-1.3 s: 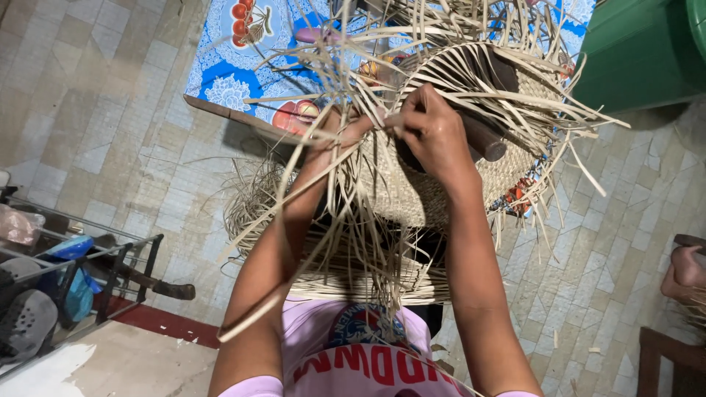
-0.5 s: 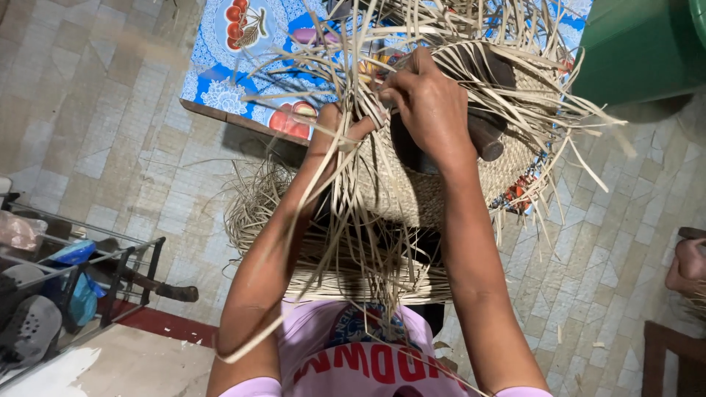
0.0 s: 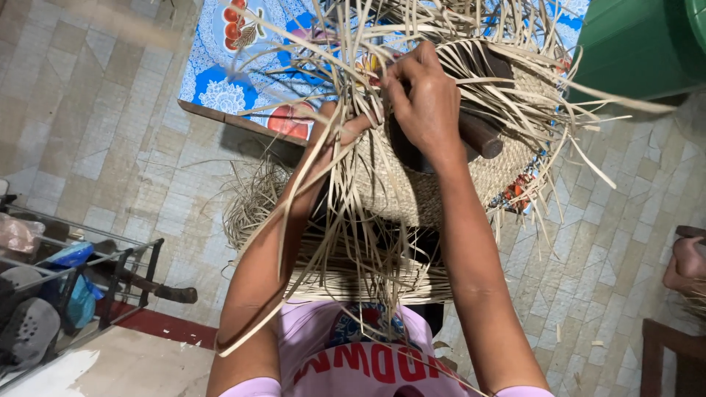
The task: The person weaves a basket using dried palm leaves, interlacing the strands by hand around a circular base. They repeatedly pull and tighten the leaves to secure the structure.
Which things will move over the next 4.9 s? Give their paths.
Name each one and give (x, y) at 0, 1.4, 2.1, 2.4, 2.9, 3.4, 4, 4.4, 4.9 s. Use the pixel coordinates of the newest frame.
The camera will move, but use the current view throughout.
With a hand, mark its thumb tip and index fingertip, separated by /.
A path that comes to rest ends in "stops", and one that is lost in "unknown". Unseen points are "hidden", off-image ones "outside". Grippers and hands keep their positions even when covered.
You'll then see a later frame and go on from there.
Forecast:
left hand: (374, 118)/(345, 116) (408, 97)/(398, 91) (387, 106)/(376, 114) (405, 95)/(390, 99) (396, 102)/(372, 115) (388, 96)/(353, 109) (338, 130)/(356, 147) (350, 148)/(353, 137) (397, 124)/(376, 116)
right hand: (387, 75)/(394, 81) (412, 132)/(416, 133) outside/(449, 19) (448, 48)/(432, 53) (364, 173)/(356, 177) (481, 297)/(454, 292) (347, 239)/(345, 227) (371, 237)/(373, 232) (412, 226)/(404, 226)

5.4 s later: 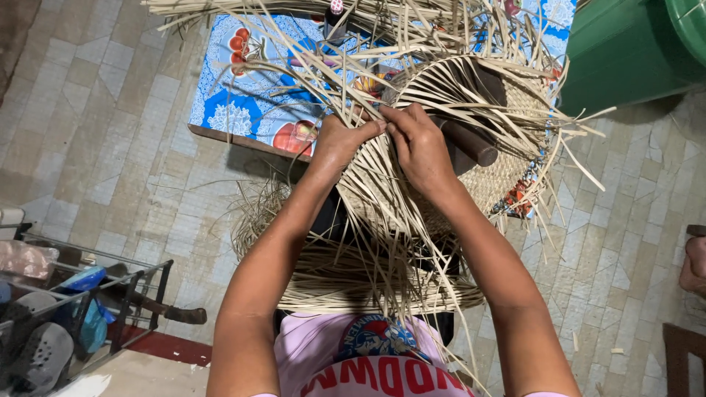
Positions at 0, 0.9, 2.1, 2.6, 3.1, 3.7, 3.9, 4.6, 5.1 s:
partly woven palm leaf basket: (450, 143) (446, 141) (431, 139) (418, 138) (406, 142) (408, 142) (408, 144) (417, 137) (419, 134)
left hand: (385, 120)/(374, 116) (377, 113)/(360, 115) (341, 137)/(338, 137) (314, 170)/(317, 173) (315, 176)/(318, 174) (312, 181)/(317, 169) (315, 175)/(320, 168) stops
right hand: (388, 126)/(380, 111) (297, 216)/(289, 220) (278, 229)/(287, 231) (285, 238)/(287, 237) (314, 178)/(317, 174) (311, 166)/(323, 159) (313, 167)/(325, 158) (387, 159)/(378, 126) (344, 99)/(350, 97)

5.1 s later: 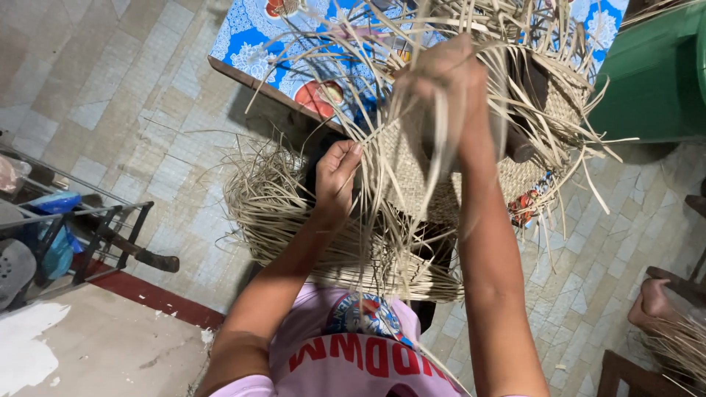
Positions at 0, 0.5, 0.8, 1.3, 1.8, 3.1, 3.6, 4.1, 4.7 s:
left hand: (358, 149)/(361, 148) (355, 160)/(357, 149) (355, 153)/(356, 147) (356, 152)/(359, 139) (361, 148)/(353, 138) (351, 146)/(357, 139) (373, 142)/(375, 140) (371, 135)/(376, 140) (373, 143)/(360, 157)
right hand: (410, 77)/(419, 76) (369, 107)/(371, 116) (381, 145)/(367, 142) (361, 153)/(365, 156) (358, 138)/(367, 132) (366, 134)/(366, 131) (371, 142)/(378, 133) (378, 155)/(373, 150) (395, 97)/(393, 108)

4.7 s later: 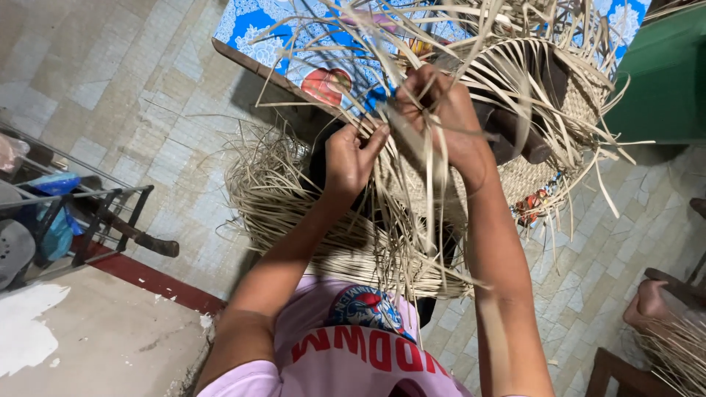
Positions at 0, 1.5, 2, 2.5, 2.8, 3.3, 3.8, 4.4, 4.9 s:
left hand: (386, 134)/(372, 148) (388, 129)/(389, 139) (363, 149)/(377, 138) (374, 161)/(368, 134) (371, 140)/(377, 127) (386, 138)/(385, 126) (384, 142)/(383, 141) (382, 125)/(375, 144) (379, 133)/(375, 134)
right hand: (412, 87)/(410, 99) (401, 152)/(402, 149) (390, 120)/(382, 114) (410, 119)/(398, 109) (409, 120)/(402, 113) (393, 111)/(388, 92) (384, 87)/(381, 67) (391, 102)/(389, 67) (403, 136)/(405, 134)

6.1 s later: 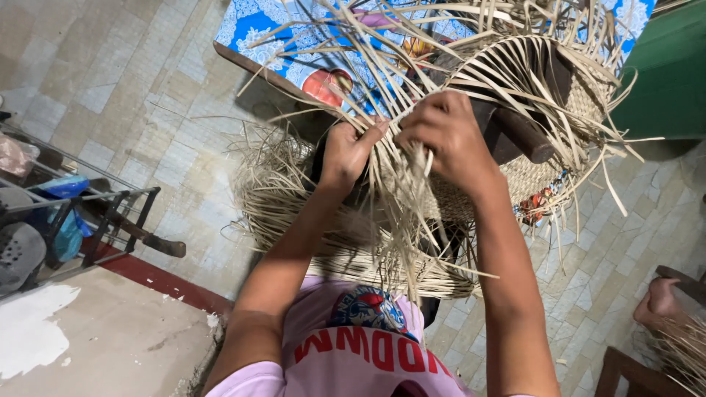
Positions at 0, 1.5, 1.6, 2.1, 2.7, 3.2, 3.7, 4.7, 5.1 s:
left hand: (384, 125)/(355, 146) (385, 117)/(397, 102) (373, 116)/(396, 96) (393, 128)/(392, 117) (399, 112)/(385, 129) (404, 109)/(399, 122) (410, 106)/(401, 114) (417, 108)/(408, 100) (416, 112)/(400, 115)
right hand: (400, 149)/(395, 132) (395, 99)/(404, 86) (403, 86)/(407, 82) (425, 121)/(408, 129) (405, 97)/(415, 93) (404, 118)/(416, 100) (424, 116)/(422, 112) (416, 89)/(430, 82) (436, 117)/(428, 117)

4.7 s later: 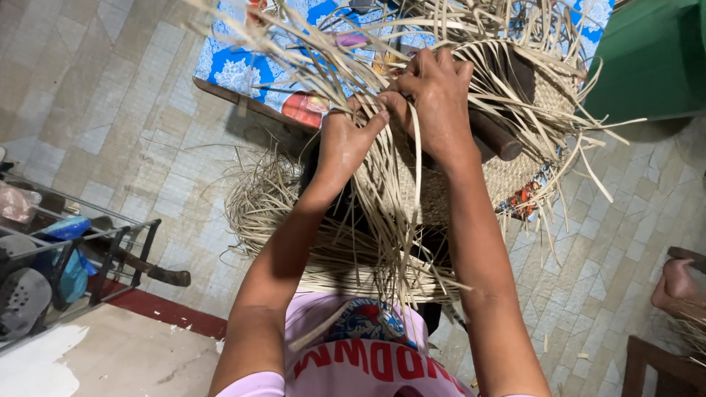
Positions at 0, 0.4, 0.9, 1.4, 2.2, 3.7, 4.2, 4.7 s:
left hand: (386, 115)/(378, 107) (386, 119)/(374, 122) (390, 107)/(385, 112) (392, 102)/(375, 125) (396, 103)/(383, 118) (406, 98)/(398, 89) (411, 100)/(385, 102) (415, 95)/(396, 104)
right hand: (382, 97)/(395, 89) (404, 121)/(397, 122) (384, 93)/(397, 80) (395, 90)/(397, 86) (395, 75)/(410, 65) (396, 76)/(410, 73) (428, 176)/(424, 176) (435, 122)/(441, 118)

